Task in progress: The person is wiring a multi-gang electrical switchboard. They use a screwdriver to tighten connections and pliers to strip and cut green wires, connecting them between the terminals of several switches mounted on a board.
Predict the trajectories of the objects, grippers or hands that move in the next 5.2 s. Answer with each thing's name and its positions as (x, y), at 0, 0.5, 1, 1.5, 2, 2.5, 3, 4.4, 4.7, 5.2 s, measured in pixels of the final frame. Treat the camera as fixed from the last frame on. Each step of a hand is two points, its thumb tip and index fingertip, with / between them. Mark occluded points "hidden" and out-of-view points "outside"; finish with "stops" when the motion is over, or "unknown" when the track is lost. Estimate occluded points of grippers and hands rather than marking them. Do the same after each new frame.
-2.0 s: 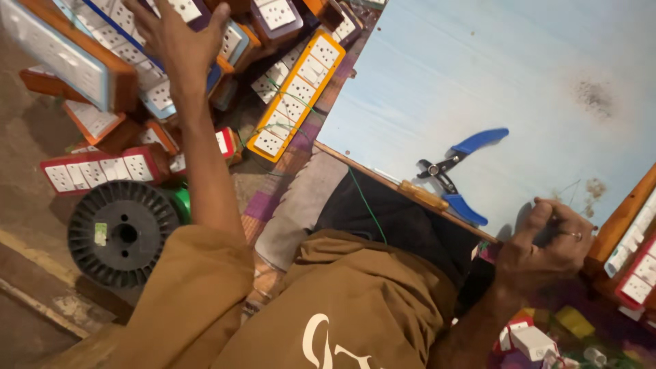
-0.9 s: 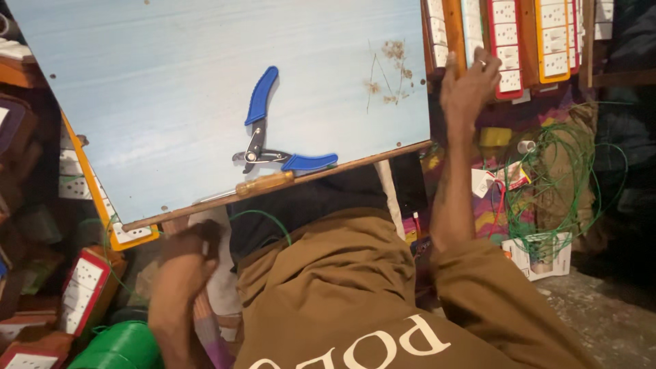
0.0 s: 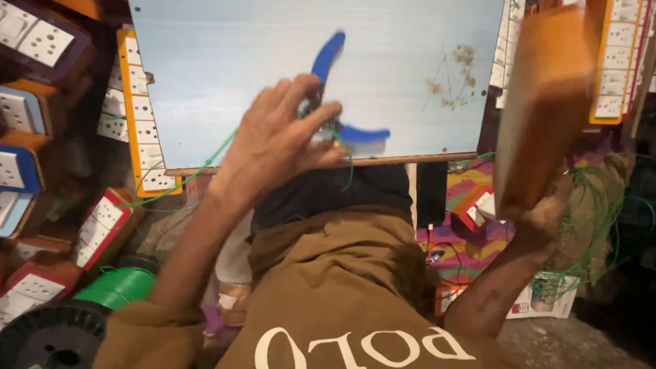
blue-handled wire stripper pliers: (330, 103) (226, 28) stops
yellow-handled screwdriver: (323, 152) (205, 22) (205, 22) (205, 22) (205, 22) (205, 22) (205, 22) hidden hidden hidden
light blue switch panel with cream back: (469, 96) (363, 94) (319, 111) (289, 77) (291, 93) (309, 125) (293, 94) (276, 79) (272, 78) (267, 81)
wooden switchboard box: (543, 108) (352, 93) (306, 121) (287, 90) (292, 108) (306, 134) stops
green wire: (226, 146) (216, 143) (206, 140) (190, 157) (177, 170) (87, 244) (191, 173) (196, 157) (198, 153) (189, 156)
left hand: (342, 147)/(333, 104) outside (238, 85)/(200, 67) (184, 75)/(168, 75) (197, 69)/(171, 65) (214, 174)/(122, 138) (236, 103)/(152, 88) (204, 75)/(153, 73) (199, 72)/(153, 75) (189, 66)/(149, 78)
right hand: (509, 207)/(545, 155) (412, 145)/(430, 69) (308, 183)/(314, 170) (350, 179)/(366, 151) (499, 125)/(491, 135) (407, 134)/(435, 87) (435, 39)/(425, 56) (420, 147)/(385, 129) (411, 136)/(377, 132) (300, 155)/(313, 154)

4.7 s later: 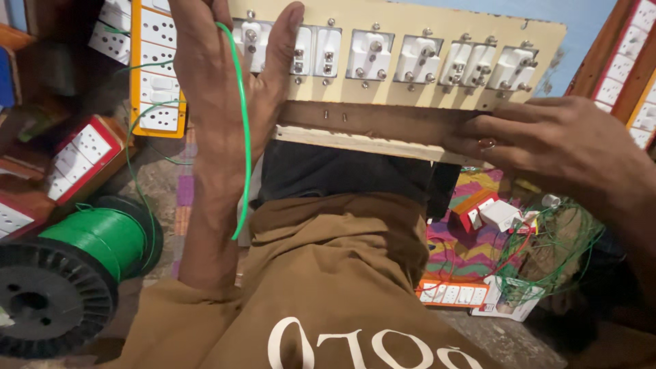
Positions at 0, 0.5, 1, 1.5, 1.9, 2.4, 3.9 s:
light blue switch panel with cream back: (387, 55) (384, 58) (379, 58) (378, 63) (377, 74) (371, 95) (368, 37)
green wire: (246, 123) (233, 127) (207, 134) (210, 138) (206, 143) (217, 151) (168, 118)
left hand: (292, 22)/(228, 12) (283, 11)/(225, 16) (280, 11)/(215, 6) (274, 15)/outside (262, 19)/outside (250, 37)/(180, 17) outside
right hand: (498, 154)/(459, 139) (404, 166)/(418, 166) (475, 78)/(480, 71) (460, 81)/(479, 72) (459, 86)/(477, 93) (441, 79)/(471, 111) (306, 45)/(310, 41)

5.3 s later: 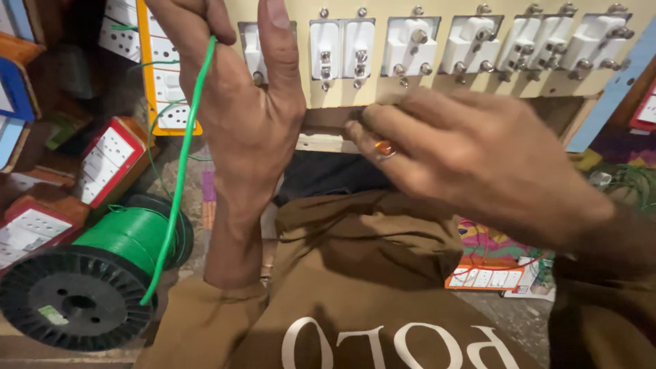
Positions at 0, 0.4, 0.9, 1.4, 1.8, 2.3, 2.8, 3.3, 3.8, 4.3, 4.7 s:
light blue switch panel with cream back: (430, 46) (433, 44) (423, 42) (431, 41) (434, 37) (439, 48) (440, 45) (405, 60) (355, 53) (343, 43) (342, 32)
green wire: (184, 164) (126, 119) (154, 57) (87, 17) (48, 20) (65, 34) (58, 36) (117, 51) hidden hidden hidden
left hand: (268, 19)/(234, 31) (279, 18)/(242, 37) (245, 3)/(235, 27) outside/(228, 38) outside/(223, 28) outside/(238, 16) outside/(223, 28) (211, 10)/(202, 30) (179, 24)/(204, 43) (193, 44)/(197, 69) (219, 60)/(216, 79)
right hand: (401, 152)/(367, 118) (400, 130)/(378, 111) (457, 75)/(439, 51) (414, 79)/(404, 64) (366, 65)/(359, 51) (362, 52)/(369, 48) (364, 74)/(381, 66) (368, 81)/(398, 92) (370, 74)/(403, 60) (353, 91)/(378, 136) (330, 94)/(350, 124)

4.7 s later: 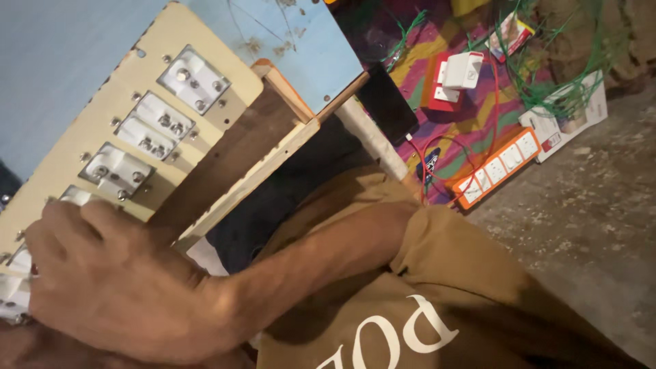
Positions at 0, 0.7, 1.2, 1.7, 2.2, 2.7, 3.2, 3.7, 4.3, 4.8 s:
light blue switch panel with cream back: (102, 174) (108, 176) (106, 205) (164, 217) (175, 193) (151, 212) (143, 218) (143, 222) stops
left hand: (1, 305)/(32, 301) (19, 307)/(48, 301) (11, 318)/(40, 309) outside/(27, 315) outside/(27, 316) outside/(29, 324) outside/(22, 329) outside/(21, 334) stops
right hand: (52, 276)/(94, 272) (348, 170)/(353, 162) (411, 138)/(412, 134) (406, 163)/(402, 159) (348, 198)/(349, 187) (58, 299)/(55, 291) (60, 307)/(68, 299) (58, 308)/(64, 298) (62, 299)/(76, 280) (71, 295)/(100, 271)

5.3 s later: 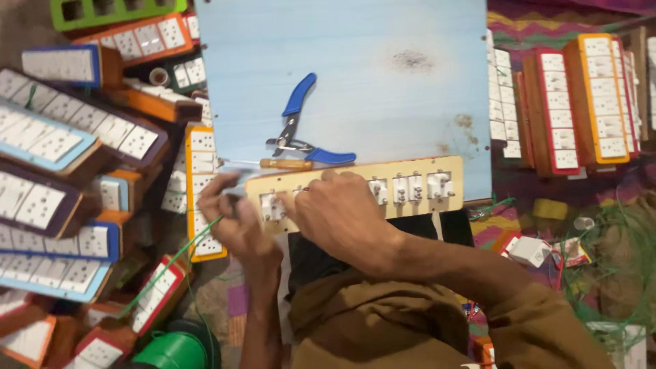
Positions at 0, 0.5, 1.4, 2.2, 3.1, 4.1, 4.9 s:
blue-handled wire stripper pliers: (302, 131) (302, 115) (460, 244) (439, 260) (424, 219) (388, 114) (388, 114)
green wire: (174, 261) (172, 258) (443, 214) (426, 232) (339, 220) (354, 254) (364, 256)
left hand: (246, 203)/(234, 189) (254, 279)/(250, 254) (434, 226)/(445, 193) (429, 239)/(411, 238) (373, 220)/(343, 236) (416, 257)/(418, 258) (436, 283)/(406, 301)
right hand: (281, 203)/(323, 219) (308, 146)/(296, 94) (456, 250)/(444, 218) (426, 271)/(419, 247) (408, 227)/(415, 183) (472, 215)/(499, 219) (485, 215)/(492, 220)

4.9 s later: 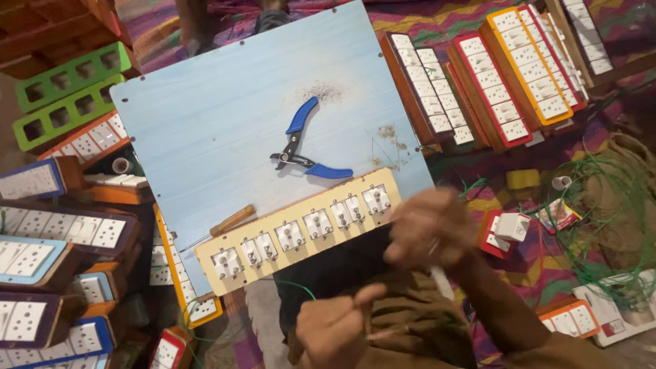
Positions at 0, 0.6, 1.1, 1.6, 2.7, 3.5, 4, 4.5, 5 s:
yellow-handled screwdriver: (221, 228) (221, 228) (221, 228) (221, 228) (396, 249) (417, 207) (397, 212) (382, 214) (380, 213)
green wire: (302, 289) (350, 296) (339, 282) (124, 347) (330, 253) (310, 227) (311, 226) (312, 224) (323, 217)
left hand: (376, 296)/(350, 321) (344, 294)/(340, 311) (329, 289)/(337, 288) (220, 278)/(213, 259) (334, 254)/(332, 248) (300, 238)/(289, 231) (301, 236)/(287, 229) (306, 232)/(295, 225) (308, 224)/(296, 222)
right hand: (394, 222)/(405, 223) (371, 271)/(377, 261) (345, 259)/(354, 249) (243, 235)/(269, 226) (365, 246)/(362, 221) (378, 195)/(385, 197) (356, 207)/(362, 200) (351, 207)/(345, 197) (352, 209)/(352, 201)

